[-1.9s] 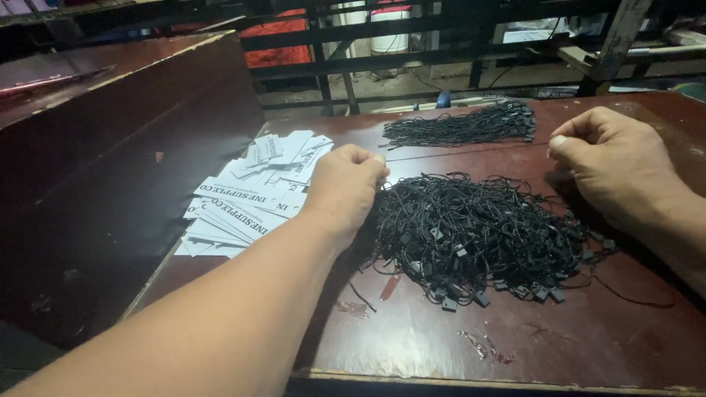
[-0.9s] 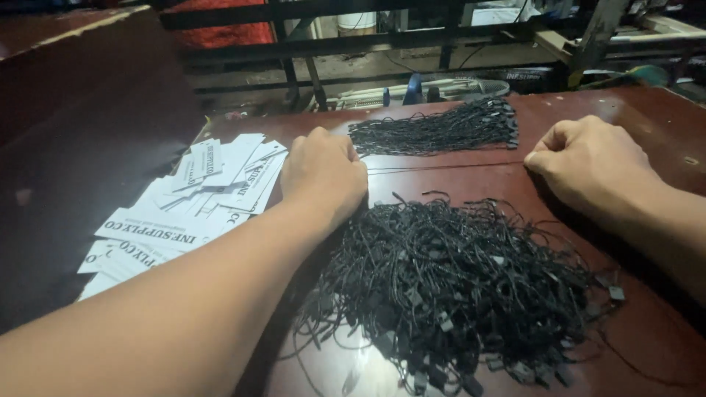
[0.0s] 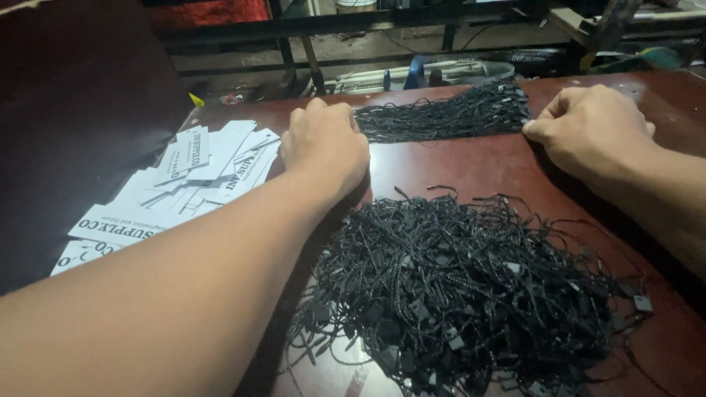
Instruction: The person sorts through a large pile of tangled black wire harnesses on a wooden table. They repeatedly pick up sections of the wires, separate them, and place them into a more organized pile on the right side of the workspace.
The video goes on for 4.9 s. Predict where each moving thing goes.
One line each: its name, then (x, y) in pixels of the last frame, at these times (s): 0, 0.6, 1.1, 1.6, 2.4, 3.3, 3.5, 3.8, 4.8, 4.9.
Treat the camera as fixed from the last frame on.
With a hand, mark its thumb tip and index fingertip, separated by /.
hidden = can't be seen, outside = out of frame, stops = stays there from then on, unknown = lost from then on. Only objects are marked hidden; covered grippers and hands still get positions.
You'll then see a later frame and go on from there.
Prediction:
left hand: (341, 142)/(355, 142) (352, 124)/(355, 128) (355, 140)/(341, 158) (433, 178)/(398, 187) (463, 216)/(440, 216) (318, 206)/(337, 175) (309, 225)/(338, 197) (339, 193)/(348, 193) (560, 196)/(528, 203) (519, 216)/(509, 208)
right hand: (526, 123)/(543, 136) (519, 117)/(534, 135) (551, 145)/(551, 152) (458, 160)/(444, 153) (534, 217)/(521, 223) (539, 218)/(517, 214) (537, 217)/(515, 213) (537, 219)/(516, 210) (551, 202)/(543, 209) (550, 194)/(541, 211)

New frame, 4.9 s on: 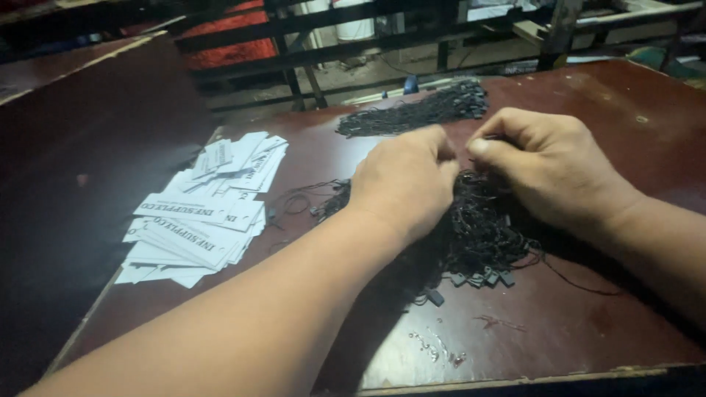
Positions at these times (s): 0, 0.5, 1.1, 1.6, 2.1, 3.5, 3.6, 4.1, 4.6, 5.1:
black tag string: (463, 158) (432, 158) (446, 144) (446, 142) (452, 136) (473, 164) (479, 162) (496, 147) (437, 136) (427, 146)
left hand: (452, 163)/(451, 163) (377, 166)/(375, 184) (374, 165)/(374, 182) (367, 165)/(369, 177) (366, 158)/(352, 182) (354, 157)/(356, 173) (397, 168)/(382, 184) (495, 153)/(482, 169) (358, 147)/(351, 152) (351, 151)/(350, 162)
right hand: (475, 146)/(472, 160) (485, 148)/(473, 151) (515, 120)/(511, 121) (523, 117)/(517, 120) (536, 105)/(528, 111) (530, 106)/(527, 117) (524, 109)/(522, 122) (499, 116)/(499, 114) (510, 121)/(521, 119) (498, 138)/(498, 145)

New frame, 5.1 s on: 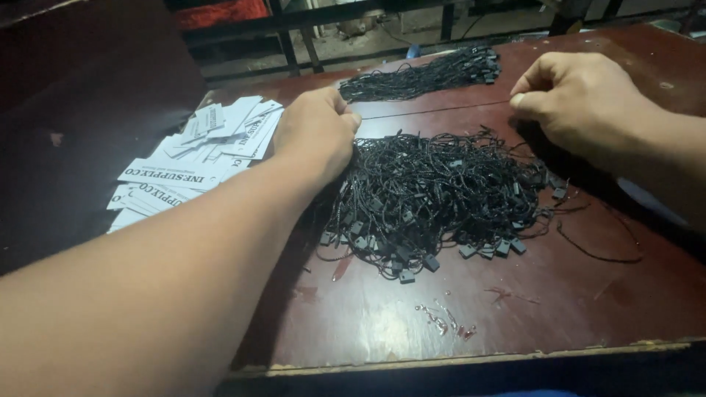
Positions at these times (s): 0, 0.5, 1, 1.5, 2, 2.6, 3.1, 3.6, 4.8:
black tag string: (436, 110) (432, 102) (430, 92) (427, 90) hidden hidden hidden hidden hidden
left hand: (353, 115)/(353, 127) (358, 105)/(355, 111) (363, 97)/(358, 103) (359, 88)/(354, 95) (338, 85)/(345, 86) (399, 144)/(388, 141) (333, 120)/(340, 105) (326, 134)/(332, 127) (389, 145)/(423, 110)
right hand: (514, 103)/(513, 110) (505, 93)/(507, 109) (495, 83)/(498, 92) (488, 76)/(496, 84) (508, 65)/(508, 69) (480, 147)/(473, 148) (510, 117)/(494, 111) (503, 119)/(486, 116) (495, 117)/(486, 116)

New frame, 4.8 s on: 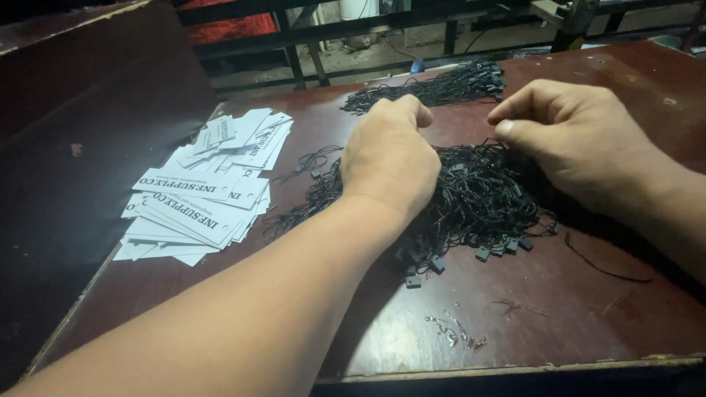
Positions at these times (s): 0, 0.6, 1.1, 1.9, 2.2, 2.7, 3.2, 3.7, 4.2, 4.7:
black tag string: hidden hidden hidden hidden hidden hidden (500, 120) (498, 104) (491, 78) (474, 105)
tangled pile of black tag strings: (450, 206) (446, 208) (467, 220) (443, 182) (444, 181) (445, 183) (441, 194) stops
left hand: (397, 156)/(429, 123) (364, 149)/(352, 152) (470, 97)/(432, 91) (441, 155)/(443, 136) (449, 153)/(442, 133) (457, 150)/(439, 139) (466, 105)/(432, 72) (462, 117)/(475, 122) (438, 67)/(428, 73) (424, 127)/(417, 132)
right hand: (500, 129)/(491, 128) (482, 150)/(472, 151) (497, 135)/(490, 131) (522, 100)/(527, 105) (520, 110)/(513, 109) (507, 132)/(489, 135) (522, 108)/(511, 115) (531, 99)/(529, 100) (546, 85)/(544, 90) (538, 101)/(537, 105)

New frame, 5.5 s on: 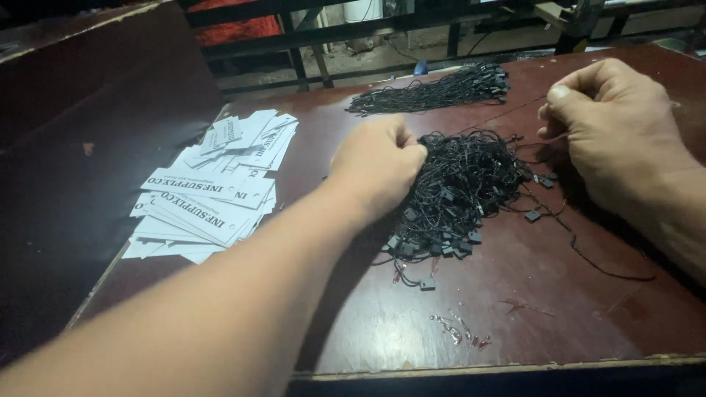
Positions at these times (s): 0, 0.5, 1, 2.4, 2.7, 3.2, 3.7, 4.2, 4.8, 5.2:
black tag string: (485, 121) (467, 114) (468, 122) (472, 109) (472, 122) (492, 124) (471, 112) (477, 108) (488, 142) (458, 104)
left hand: (414, 148)/(409, 160) (388, 126)/(388, 140) (396, 139)/(391, 142) (380, 118)/(379, 142) (388, 130)/(389, 141) (487, 158)/(495, 98) (395, 130)/(394, 152) (376, 131)/(380, 149) (405, 134)/(404, 152) (359, 110)/(359, 141)
right hand: (550, 96)/(553, 100) (543, 100)/(549, 102) (544, 107)/(541, 100) (558, 85)/(557, 98) (548, 98)/(550, 108) (502, 108)/(508, 106) (551, 95)/(548, 109) (583, 86)/(581, 91) (492, 144)/(491, 158) (564, 84)/(562, 99)

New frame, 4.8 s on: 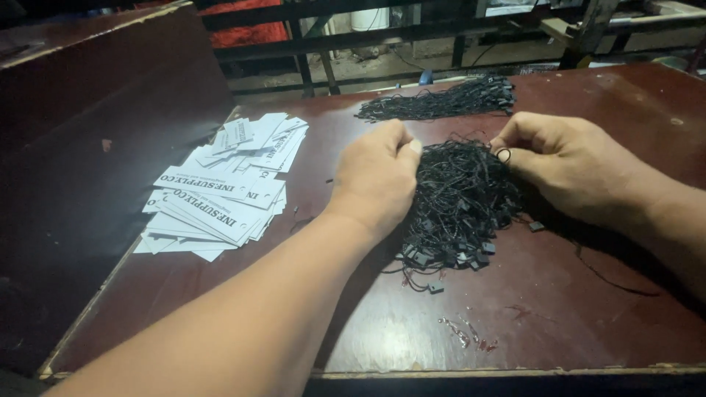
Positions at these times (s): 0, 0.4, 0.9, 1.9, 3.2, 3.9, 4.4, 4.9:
black tag string: (494, 153) (466, 115) (446, 133) (469, 92) (447, 127) (448, 125) (449, 123) (445, 106)
left hand: (413, 143)/(412, 160) (369, 118)/(369, 149) (349, 136)/(356, 157) (445, 103)/(436, 94) (369, 125)/(369, 135) (356, 126)/(367, 129) (390, 128)/(386, 133) (395, 116)/(380, 116)
right hand: (498, 155)/(496, 169) (569, 99)/(567, 114) (537, 131)/(536, 139) (500, 82)/(496, 88) (518, 117)/(526, 129) (536, 112)/(527, 115) (535, 116)/(516, 119) (500, 109)/(503, 100)

